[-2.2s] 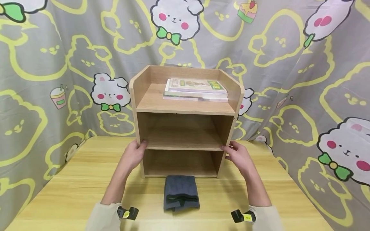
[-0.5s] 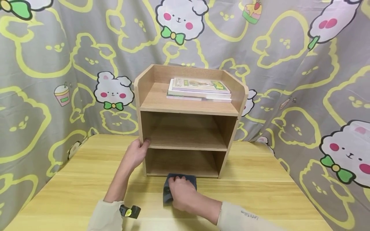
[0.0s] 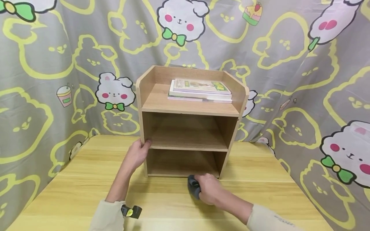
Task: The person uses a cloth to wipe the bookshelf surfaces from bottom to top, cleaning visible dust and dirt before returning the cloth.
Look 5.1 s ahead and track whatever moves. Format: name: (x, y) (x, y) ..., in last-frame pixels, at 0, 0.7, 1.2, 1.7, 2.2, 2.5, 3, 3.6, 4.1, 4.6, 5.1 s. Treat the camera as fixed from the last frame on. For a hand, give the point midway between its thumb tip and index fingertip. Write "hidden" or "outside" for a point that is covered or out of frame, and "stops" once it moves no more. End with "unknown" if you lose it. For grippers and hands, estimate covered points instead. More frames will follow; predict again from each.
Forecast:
dark gray cleaning cloth: (194, 187) (217, 180) (223, 165) (230, 148) (242, 114) (250, 94) (238, 128) (221, 180) (223, 170) (239, 128) (250, 96)
right hand: (200, 191) (224, 181) (231, 164) (238, 145) (252, 109) (261, 89) (249, 127) (227, 178) (232, 170) (249, 128) (264, 92)

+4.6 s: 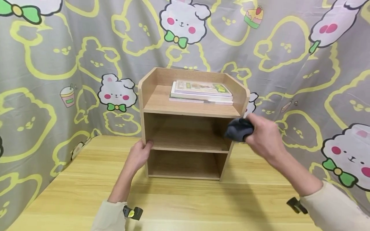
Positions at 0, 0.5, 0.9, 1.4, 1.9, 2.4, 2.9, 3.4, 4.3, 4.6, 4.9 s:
dark gray cleaning cloth: (239, 130) (250, 98) (248, 92) (238, 91) (229, 78) (233, 81) (240, 90) (231, 87) (252, 84) (258, 112) (243, 144)
right hand: (250, 130) (265, 95) (260, 91) (244, 93) (235, 81) (239, 83) (241, 93) (238, 88) (249, 81) (254, 109) (243, 140)

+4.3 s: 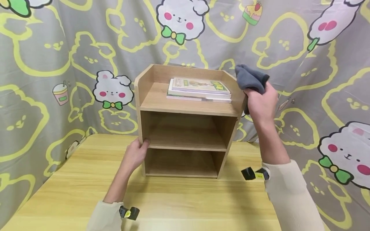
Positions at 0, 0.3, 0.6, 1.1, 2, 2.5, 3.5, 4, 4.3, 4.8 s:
dark gray cleaning cloth: (251, 81) (256, 110) (241, 143) (232, 167) (230, 169) (234, 154) (244, 135) (250, 125) (235, 152) (229, 166)
right hand: (248, 79) (253, 107) (241, 138) (230, 164) (226, 164) (231, 147) unknown

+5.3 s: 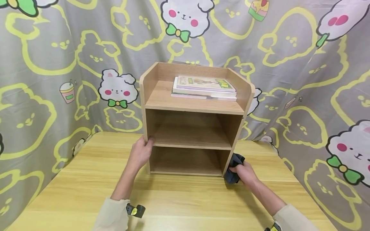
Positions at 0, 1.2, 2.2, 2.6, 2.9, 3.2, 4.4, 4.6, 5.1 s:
dark gray cleaning cloth: (234, 169) (256, 113) (208, 122) (185, 163) (181, 178) (183, 189) (186, 196) (191, 196) (191, 196)
right hand: (231, 167) (251, 110) (220, 124) (193, 164) (186, 180) (187, 189) (184, 207) (184, 189) (237, 130)

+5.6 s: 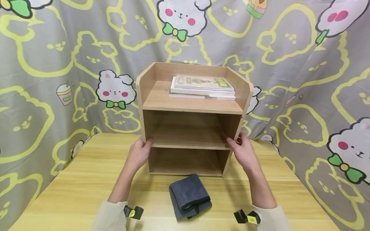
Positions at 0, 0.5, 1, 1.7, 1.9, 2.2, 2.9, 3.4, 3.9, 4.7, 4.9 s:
dark gray cleaning cloth: (190, 197) (190, 197) (190, 197) (190, 197) (191, 197) (190, 196) (191, 180) (141, 152) (119, 149) (136, 161) (137, 161)
left hand: (151, 141) (152, 138) (151, 142) (196, 177) (205, 196) (203, 204) (188, 182) (142, 148) (117, 145) (138, 155) (140, 156)
right hand: (232, 135) (227, 139) (227, 143) stops

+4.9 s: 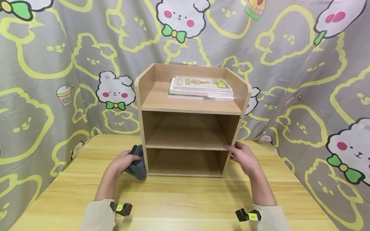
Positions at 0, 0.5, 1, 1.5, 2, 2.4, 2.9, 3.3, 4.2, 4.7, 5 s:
dark gray cleaning cloth: (136, 162) (136, 164) (136, 164) (135, 159) (133, 138) (129, 101) (119, 95) (124, 131) (138, 164) (135, 148) (132, 127)
left hand: (139, 157) (138, 160) (137, 160) (139, 153) (136, 131) (131, 95) (119, 90) (122, 128) (140, 161) (138, 144) (135, 122)

